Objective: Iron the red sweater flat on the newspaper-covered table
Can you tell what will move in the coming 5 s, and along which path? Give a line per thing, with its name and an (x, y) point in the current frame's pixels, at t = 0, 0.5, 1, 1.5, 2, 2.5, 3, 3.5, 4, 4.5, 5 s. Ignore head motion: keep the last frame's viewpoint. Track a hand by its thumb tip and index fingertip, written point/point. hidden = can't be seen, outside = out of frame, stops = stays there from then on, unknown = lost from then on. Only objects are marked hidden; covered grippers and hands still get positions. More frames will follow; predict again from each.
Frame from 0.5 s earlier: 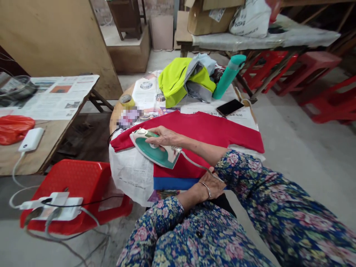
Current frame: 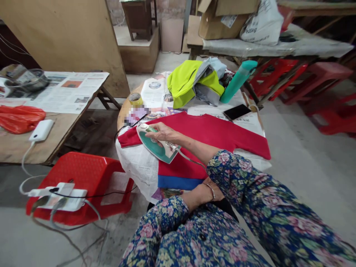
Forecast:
green and white iron: (159, 143) (179, 143) (190, 172) (235, 189) (228, 179) (200, 152) (183, 146) (231, 182) (230, 145) (254, 151) (248, 169)
right hand: (141, 136)/(146, 136) (169, 138)/(164, 135) (184, 174)/(171, 163) (230, 184)/(220, 167) (221, 175)/(213, 156) (187, 142)/(193, 144) (173, 139)/(174, 139) (228, 176)/(219, 161) (224, 136)/(223, 135) (250, 137)/(253, 140) (245, 159)/(238, 149)

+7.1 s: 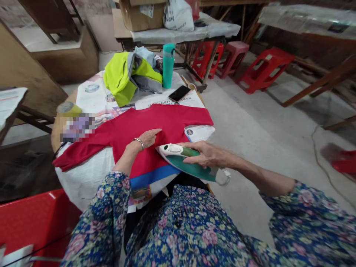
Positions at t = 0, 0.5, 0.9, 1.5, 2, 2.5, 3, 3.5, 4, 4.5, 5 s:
green and white iron: (190, 162) (182, 138) (164, 136) (152, 143) (161, 128) (147, 133) (146, 166) (151, 131) (173, 153) (204, 137) (193, 134)
red sweater with blue hem: (149, 139) (149, 139) (149, 139) (149, 139) (149, 139) (149, 139) (149, 139) (149, 139) (149, 139) (149, 139) (155, 148)
left hand: (155, 136)/(161, 130) (161, 158)/(162, 145) (183, 176)/(188, 164) (175, 180)/(183, 175) (181, 180)/(185, 174) (187, 182)/(184, 177) (185, 183)/(183, 177) (187, 184)/(184, 179) (183, 188)/(180, 186) (171, 166)/(174, 164) (149, 115)/(147, 111)
right hand: (181, 161)/(172, 147) (173, 133)/(170, 131) (158, 137)/(149, 131) (140, 139)/(138, 135) (149, 110)/(157, 109) (136, 133)/(131, 130) (146, 171)/(128, 172) (142, 128)/(138, 125) (176, 157)/(159, 146) (199, 134)/(192, 122) (189, 129)/(183, 119)

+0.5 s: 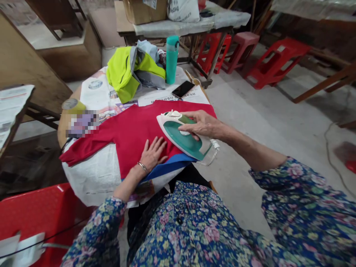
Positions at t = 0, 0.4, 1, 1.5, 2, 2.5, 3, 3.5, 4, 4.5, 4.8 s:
green and white iron: (185, 135) (167, 133) (154, 140) (164, 125) (150, 130) (148, 162) (154, 128) (176, 150) (208, 134) (196, 131) (193, 127)
red sweater with blue hem: (149, 136) (149, 136) (149, 136) (149, 136) (149, 136) (149, 136) (149, 136) (149, 136) (149, 136) (157, 145) (158, 143)
left hand: (164, 155)/(165, 142) (186, 173)/(191, 161) (178, 177)/(186, 172) (183, 177)/(188, 172) (189, 179)/(186, 174) (188, 180)/(186, 174) (190, 181)/(186, 177) (185, 185)/(183, 183) (174, 163)/(177, 161) (152, 112)/(149, 107) (151, 108)/(152, 108)
right hand: (176, 130)/(172, 128) (160, 134)/(152, 128) (142, 135)/(140, 132) (152, 107)/(160, 105) (138, 130)/(134, 126) (149, 168)/(131, 168) (144, 125)/(140, 122) (179, 154)/(161, 143) (203, 131)/(195, 119) (192, 126)/(186, 115) (189, 122)/(183, 113)

